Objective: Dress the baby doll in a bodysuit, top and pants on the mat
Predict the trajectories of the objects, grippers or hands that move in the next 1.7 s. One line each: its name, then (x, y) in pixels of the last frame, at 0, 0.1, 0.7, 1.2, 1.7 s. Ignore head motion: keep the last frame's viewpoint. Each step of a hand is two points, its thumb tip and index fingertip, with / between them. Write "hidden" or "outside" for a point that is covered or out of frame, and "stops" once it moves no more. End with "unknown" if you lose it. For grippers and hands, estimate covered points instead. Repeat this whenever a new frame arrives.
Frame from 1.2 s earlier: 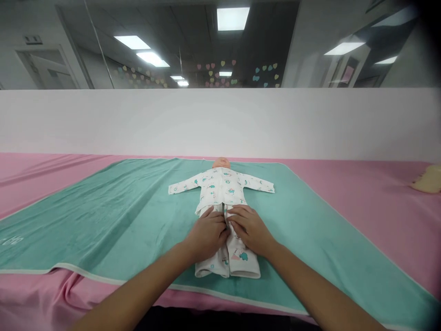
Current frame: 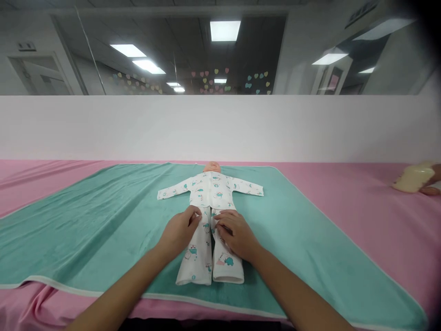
left hand: (199, 217)/(200, 219) (202, 220)/(204, 222) (202, 233)/(202, 234) (214, 231)/(213, 233) (219, 237)/(225, 237)

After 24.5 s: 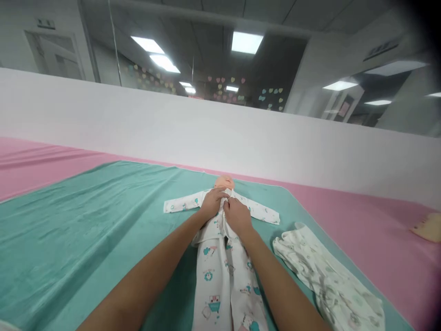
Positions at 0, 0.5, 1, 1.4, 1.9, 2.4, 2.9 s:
left hand: (220, 196)/(229, 197) (222, 196)/(229, 198) (223, 198)/(231, 202) (223, 199)/(231, 203) (221, 215)/(229, 213) (220, 219)/(229, 214) (218, 221)/(229, 216)
right hand: (226, 201)/(228, 206) (231, 199)/(231, 206) (232, 201)/(231, 205) (234, 200)/(234, 204) (224, 223)/(230, 225) (231, 222)/(233, 228) (233, 218)/(232, 223)

